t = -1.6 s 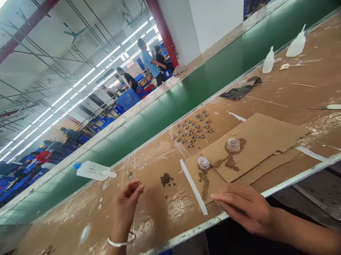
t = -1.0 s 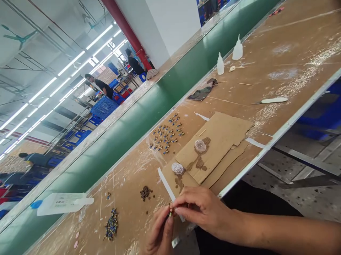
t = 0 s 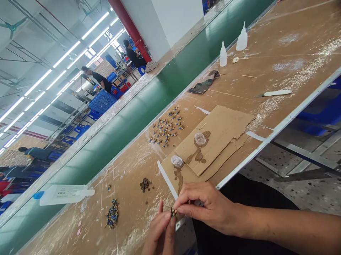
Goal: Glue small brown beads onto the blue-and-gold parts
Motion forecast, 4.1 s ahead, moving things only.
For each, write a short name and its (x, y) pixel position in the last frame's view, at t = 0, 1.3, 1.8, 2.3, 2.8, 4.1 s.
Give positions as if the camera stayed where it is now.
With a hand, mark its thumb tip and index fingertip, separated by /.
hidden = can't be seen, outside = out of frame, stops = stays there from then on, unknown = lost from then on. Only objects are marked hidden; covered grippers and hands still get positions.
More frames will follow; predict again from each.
blue-and-gold part: (173, 212) (192, 137) (201, 131) (204, 130) (206, 129) (140, 209)
left hand: (172, 222)/(170, 217) (192, 138)/(187, 138) (202, 131)/(196, 133) (205, 130)/(200, 133) (206, 129)/(203, 133) (141, 211)/(136, 213)
right hand: (178, 211)/(174, 213) (225, 136)/(216, 135) (230, 132)/(221, 131) (231, 132)/(222, 131) (232, 131)/(222, 131) (220, 157)/(213, 152)

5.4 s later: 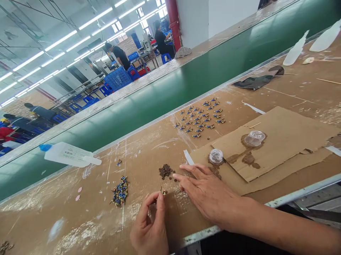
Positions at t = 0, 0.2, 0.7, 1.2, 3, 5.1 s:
blue-and-gold part: (164, 192) (163, 194) (169, 192) (171, 192) (182, 182) (198, 185)
small brown bead: hidden (170, 194) (170, 194) (170, 194) (177, 187) (191, 188)
left hand: (161, 197)/(158, 196) (160, 200)/(155, 198) (169, 199)/(168, 198) (170, 199)/(167, 198) (178, 185)/(170, 190) (184, 179)/(177, 178)
right hand: (190, 190)/(175, 181) (188, 192)/(175, 185) (202, 200)/(185, 193) (194, 208)/(180, 199) (244, 207)/(231, 200) (264, 213)/(247, 205)

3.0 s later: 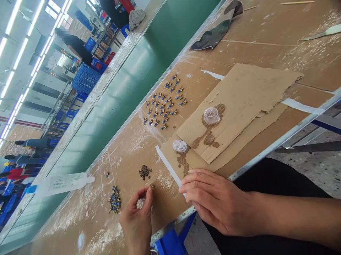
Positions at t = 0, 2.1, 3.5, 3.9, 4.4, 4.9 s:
blue-and-gold part: (151, 187) (151, 193) (144, 123) stops
left hand: (152, 188)/(150, 191) (143, 190)/(141, 188) (144, 202)/(149, 196) (156, 198)/(160, 199) (158, 196)/(164, 198) (159, 205)/(165, 200)
right hand: (196, 201)/(183, 199) (193, 219)/(179, 215) (201, 198)/(188, 201) (201, 195)/(188, 196) stops

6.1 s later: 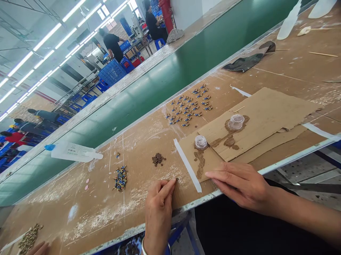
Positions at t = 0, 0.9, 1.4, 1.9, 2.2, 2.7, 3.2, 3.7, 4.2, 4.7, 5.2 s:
blue-and-gold part: hidden hidden hidden hidden hidden hidden hidden (118, 170) (120, 166) (175, 156) (242, 110)
left hand: (172, 187)/(177, 182) (173, 190)/(178, 180) (172, 191)/(176, 180) (175, 191)/(179, 179) (175, 191)/(179, 181) (108, 189)/(111, 190) (116, 155)/(112, 153) (116, 171)/(115, 170) (120, 168)/(120, 165) (175, 159)/(166, 156) (244, 112)/(235, 116)
right hand: (216, 178)/(208, 175) (216, 179)/(206, 175) (216, 180)/(206, 176) (215, 178)/(205, 176) (215, 179)/(205, 176) (218, 182)/(207, 179) (219, 181)/(206, 177) (219, 182)/(206, 178) (220, 180)/(209, 177) (239, 175)/(227, 172) (248, 163)/(237, 163)

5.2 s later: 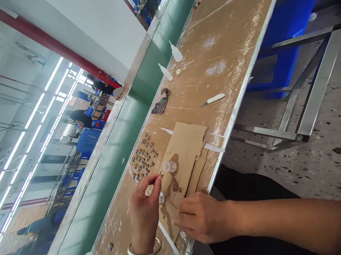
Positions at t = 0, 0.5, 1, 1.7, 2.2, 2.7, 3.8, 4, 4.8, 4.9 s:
blue-and-gold part: (161, 174) (169, 165) (170, 163) (147, 254) (161, 251) (160, 249) (160, 244) (160, 245) outside outside
small brown bead: (163, 249) (163, 249) (163, 249) (163, 249) (163, 249) (163, 249) (162, 247) (162, 246) outside outside
left hand: (160, 180)/(160, 181) (166, 167)/(168, 169) (167, 165)/(169, 168) outside outside outside (159, 249)/(161, 252) (160, 249)/(162, 251) outside outside
right hand: (181, 226)/(180, 223) (182, 224)/(183, 222) (184, 224)/(184, 221) (182, 229)/(177, 228) outside outside outside outside outside outside

